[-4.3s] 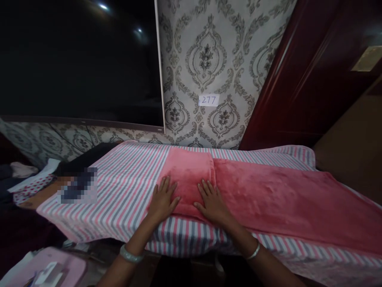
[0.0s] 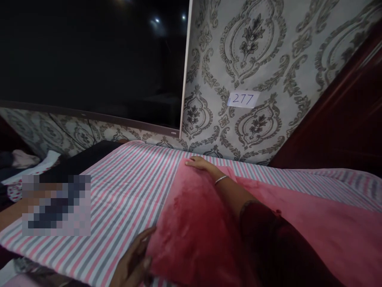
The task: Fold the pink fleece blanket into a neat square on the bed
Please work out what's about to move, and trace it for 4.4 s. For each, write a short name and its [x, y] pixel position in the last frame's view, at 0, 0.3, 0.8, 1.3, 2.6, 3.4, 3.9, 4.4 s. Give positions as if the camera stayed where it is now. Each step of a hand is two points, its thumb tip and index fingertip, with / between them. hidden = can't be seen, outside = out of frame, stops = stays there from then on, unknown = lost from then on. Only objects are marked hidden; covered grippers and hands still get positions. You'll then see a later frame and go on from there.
pink fleece blanket: [266, 203] [278, 208] [261, 207] [281, 222] [267, 227] [284, 238] [258, 224] [261, 206]
right hand: [186, 164]/[189, 163] [195, 163]/[197, 163] [178, 161]/[181, 158] [208, 162]/[205, 163] [198, 177]/[206, 167] [192, 205]/[201, 185] [284, 234]/[281, 214] outside

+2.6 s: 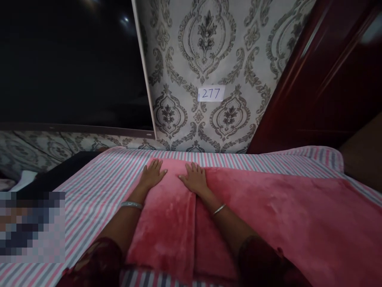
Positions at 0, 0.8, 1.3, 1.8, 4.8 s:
pink fleece blanket: [242, 211] [253, 218] [232, 210] [237, 193] [214, 214]
left hand: [164, 170]/[161, 161] [161, 190]/[159, 177] [169, 185]/[172, 179] [243, 205]/[245, 190] [230, 168]/[216, 159]
right hand: [178, 175]/[186, 164] [170, 204]/[180, 183] [253, 215]/[252, 197] outside [250, 261]/[235, 227]

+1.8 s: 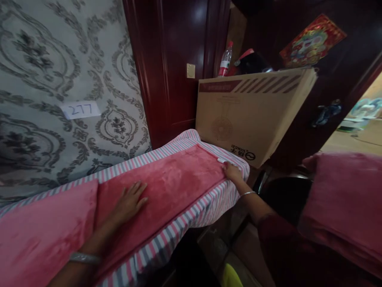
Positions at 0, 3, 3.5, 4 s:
pink fleece blanket: [146, 191] [121, 224] [116, 228] [113, 227]
left hand: [144, 199]/[146, 186] [129, 176]/[120, 174] [122, 174]/[118, 174] [127, 185]/[120, 177]
right hand: [223, 167]/[225, 164] [149, 235]/[132, 221] [138, 236]/[127, 233] [134, 236]/[127, 230]

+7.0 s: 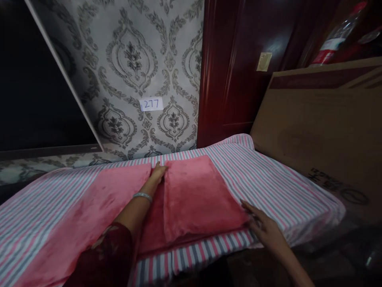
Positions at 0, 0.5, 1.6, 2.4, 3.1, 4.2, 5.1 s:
right hand: [246, 218]/[238, 201] [196, 163]/[197, 156] [203, 177]/[203, 169] [212, 201]/[213, 187] [213, 199]/[213, 187] [165, 176]/[168, 167] [168, 180]/[168, 170]

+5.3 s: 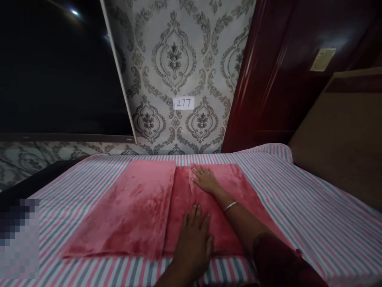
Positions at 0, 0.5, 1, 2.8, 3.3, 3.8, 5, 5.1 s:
pink fleece blanket: [179, 203] [180, 201] [181, 199] [181, 205] [180, 203] [188, 204] [222, 194] [222, 197]
left hand: [208, 238]/[211, 216] [193, 225]/[199, 213] [161, 219]/[158, 202] [87, 232]/[90, 224] [103, 225]/[103, 219] [123, 239]/[95, 222] [195, 215]/[189, 204] [200, 219]/[185, 202]
right hand: [192, 179]/[192, 170] [199, 186]/[199, 174] [201, 225]/[201, 204] [128, 212]/[127, 198] unknown

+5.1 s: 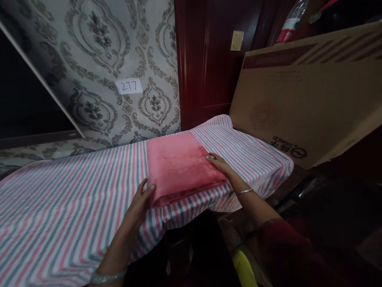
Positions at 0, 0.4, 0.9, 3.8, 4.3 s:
pink fleece blanket: [179, 166] [181, 167] [144, 180] [105, 182] [105, 182]
left hand: [156, 184]/[147, 179] [169, 201]/[149, 179] unknown
right hand: [205, 156]/[207, 152] [203, 160]/[203, 154] [170, 190]/[183, 167] [260, 159]/[261, 159] unknown

